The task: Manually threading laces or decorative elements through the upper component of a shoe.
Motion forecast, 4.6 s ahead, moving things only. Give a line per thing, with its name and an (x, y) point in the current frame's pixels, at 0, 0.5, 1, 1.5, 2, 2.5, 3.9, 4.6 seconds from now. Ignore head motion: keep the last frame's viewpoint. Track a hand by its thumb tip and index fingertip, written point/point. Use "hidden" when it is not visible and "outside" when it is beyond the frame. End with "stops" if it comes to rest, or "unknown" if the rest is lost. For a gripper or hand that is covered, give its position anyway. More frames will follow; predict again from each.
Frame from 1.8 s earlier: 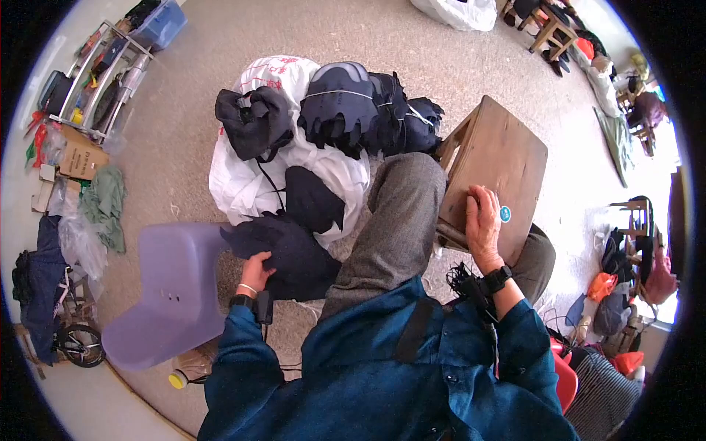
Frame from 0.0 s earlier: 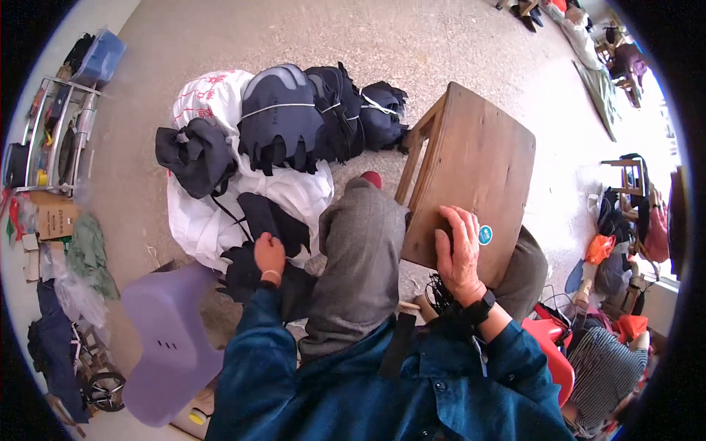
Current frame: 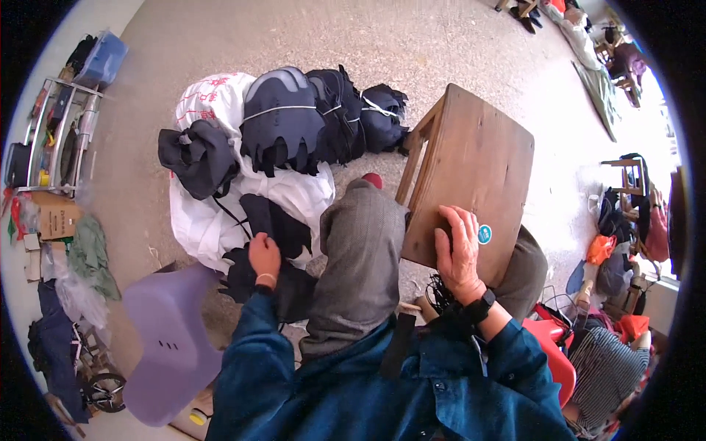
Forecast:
navy mesh shoe upper: (277, 224) (349, 115) (466, 215) (466, 189) (472, 209) stops
left hand: (270, 238)/(268, 237) (350, 209)/(361, 202) (417, 255)/(417, 254) (409, 185)/(419, 180) (449, 224)/(461, 204) (427, 281)/(440, 274) (438, 285)/(446, 286) (455, 287)/(450, 299)
right hand: (439, 232)/(443, 208) (495, 238)/(495, 224) (499, 256)/(500, 245) (497, 237)/(499, 224) (478, 273)/(472, 269) (473, 276)/(464, 276) (472, 316)/(475, 315) (526, 305)/(531, 299)

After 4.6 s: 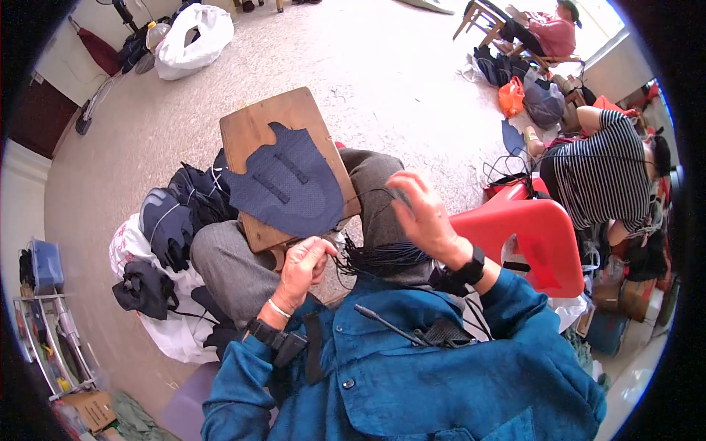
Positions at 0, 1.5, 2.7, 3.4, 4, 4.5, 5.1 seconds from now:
black lace: (359, 226) (311, 231) (328, 234) (358, 241) (362, 247) (376, 224) (366, 207)
left hand: (323, 241)/(333, 253) (213, 221)/(214, 228) (252, 221)/(247, 228) (353, 246)/(340, 257) (361, 254)/(350, 260) (302, 250)/(297, 256) (274, 222)/(284, 227)
right hand: (396, 200)/(393, 192) (402, 246)/(399, 249) (405, 249)/(400, 249) (392, 245)/(387, 245) (374, 252)/(368, 251) (460, 163)/(464, 182) (433, 166)/(431, 176)

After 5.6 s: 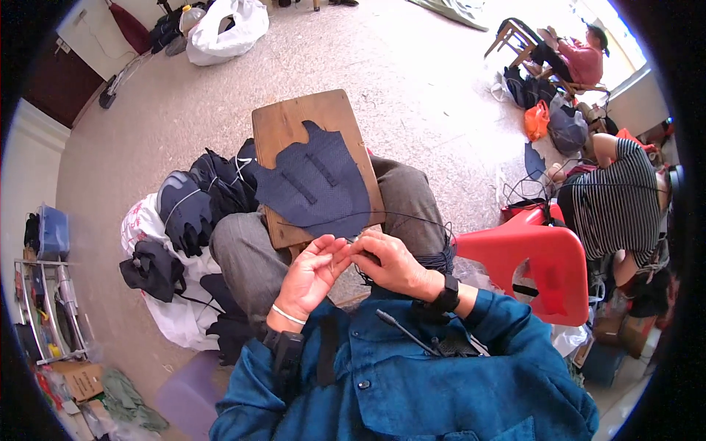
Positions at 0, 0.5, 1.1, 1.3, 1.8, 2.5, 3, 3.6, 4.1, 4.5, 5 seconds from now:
black lace: (381, 213) (396, 219) (400, 220) (397, 220) (399, 219) (400, 219) (400, 218) (401, 218) (401, 219) (399, 219) (395, 212)
metal lacing needle: hidden hidden hidden (334, 242) (336, 247) (337, 247) (338, 249) (341, 250) (342, 252) (342, 251) (417, 216)
left hand: (326, 250)/(331, 237) (336, 240)/(334, 224) (332, 248)/(337, 247) (319, 241)/(325, 242) (320, 242)/(327, 244) (322, 244)/(326, 243) (328, 247)/(329, 249) (330, 248)/(332, 249) (333, 248)/(334, 251) (335, 248)/(335, 250) (362, 255)/(387, 244)
right hand: (356, 258)/(355, 253) (339, 260)/(340, 261) (341, 259)/(340, 267) (352, 246)/(344, 244) (346, 251)/(341, 252) (346, 251)/(344, 253) (347, 252)/(345, 256) (351, 254)/(349, 256) (352, 255)/(351, 258) (349, 256)/(347, 259) (309, 238)/(305, 234)

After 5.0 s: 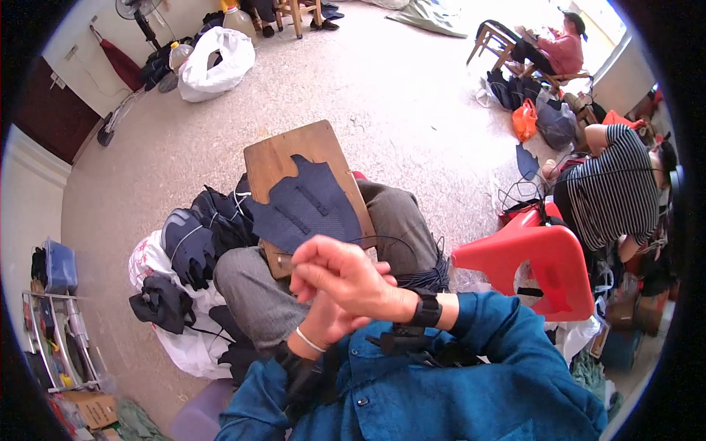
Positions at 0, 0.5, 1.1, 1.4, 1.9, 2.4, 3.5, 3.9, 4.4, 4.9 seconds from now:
black lace: (381, 236) (357, 251) (354, 283) (350, 283) (323, 276) (322, 285) (317, 297) (317, 299) (331, 304) (316, 285)
metal lacing needle: (407, 236) (463, 199) (335, 245) (332, 255) (315, 260) (320, 254) (315, 262) (316, 265) stops
left hand: (354, 279)/(380, 265) (240, 257)/(249, 249) (348, 279)/(359, 268) (347, 293)/(358, 291) (313, 262)/(319, 264) (320, 264)/(322, 265) (298, 268)/(297, 255) (305, 275)/(307, 267) (302, 284)/(303, 280) (306, 285)/(304, 283)
right hand: (301, 267)/(297, 264) (467, 204)/(460, 195) (340, 247)/(344, 266) (336, 265)/(336, 273) (326, 281)/(326, 276) (321, 271)/(321, 275) (317, 279)/(317, 287) (318, 277)/(319, 286) (324, 281)/(323, 287) (323, 286)/(324, 288)

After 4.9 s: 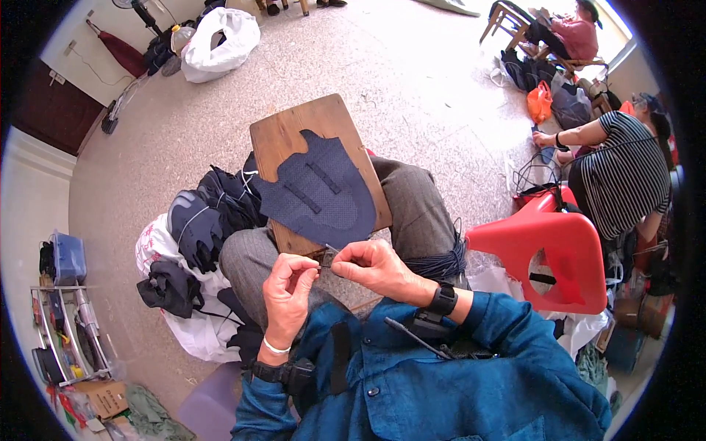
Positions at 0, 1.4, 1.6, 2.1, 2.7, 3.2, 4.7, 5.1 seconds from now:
black lace: (328, 268) (329, 271) (328, 273) (329, 271) (329, 274) (330, 276) (340, 277) (347, 257)
metal lacing needle: (331, 248) (332, 248) (329, 253) (329, 249) (329, 248) (334, 243) (344, 243) (349, 228)
metal lacing needle: (319, 267) (323, 271) (321, 270) (324, 271) (324, 272) (328, 268) (333, 266) (334, 251)
left hand: (316, 269)/(315, 266) (321, 272)/(321, 270) (322, 273)/(320, 269) (323, 272)/(322, 271) (324, 273)/(323, 272) (322, 271)/(319, 269) outside (250, 402)/(266, 409)
right hand: (335, 269)/(335, 271) (337, 269)/(339, 267) (338, 276)/(338, 274) (337, 272)/(338, 270) (337, 274)/(337, 273) (338, 269)/(339, 270) (348, 264)/(347, 268) (350, 253)/(348, 257)

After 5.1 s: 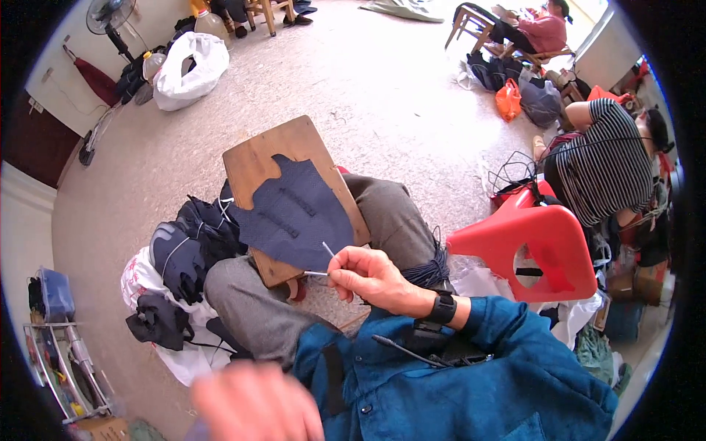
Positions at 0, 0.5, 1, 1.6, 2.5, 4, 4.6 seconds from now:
black lace: (329, 278) (322, 288) (297, 217) (338, 204) (367, 188) (320, 215) (315, 216)
metal lacing needle: (328, 249) (321, 249) (390, 114) (356, 163) (322, 213) (306, 219) (306, 220)
metal lacing needle: (316, 273) (303, 281) (164, 228) hidden hidden hidden hidden
left hand: (250, 430)/(266, 435) (304, 278)/(307, 274) (173, 229)/(175, 221) (208, 233)/(213, 225) (301, 216)/(302, 212) (310, 225)/(303, 218) (310, 223)/(304, 217)
right hand: (331, 274)/(330, 278) (321, 275)/(320, 280) (396, 115)/(382, 112) (387, 152)/(379, 153) (335, 213)/(334, 210) (333, 211)/(333, 206) (325, 212)/(325, 210)

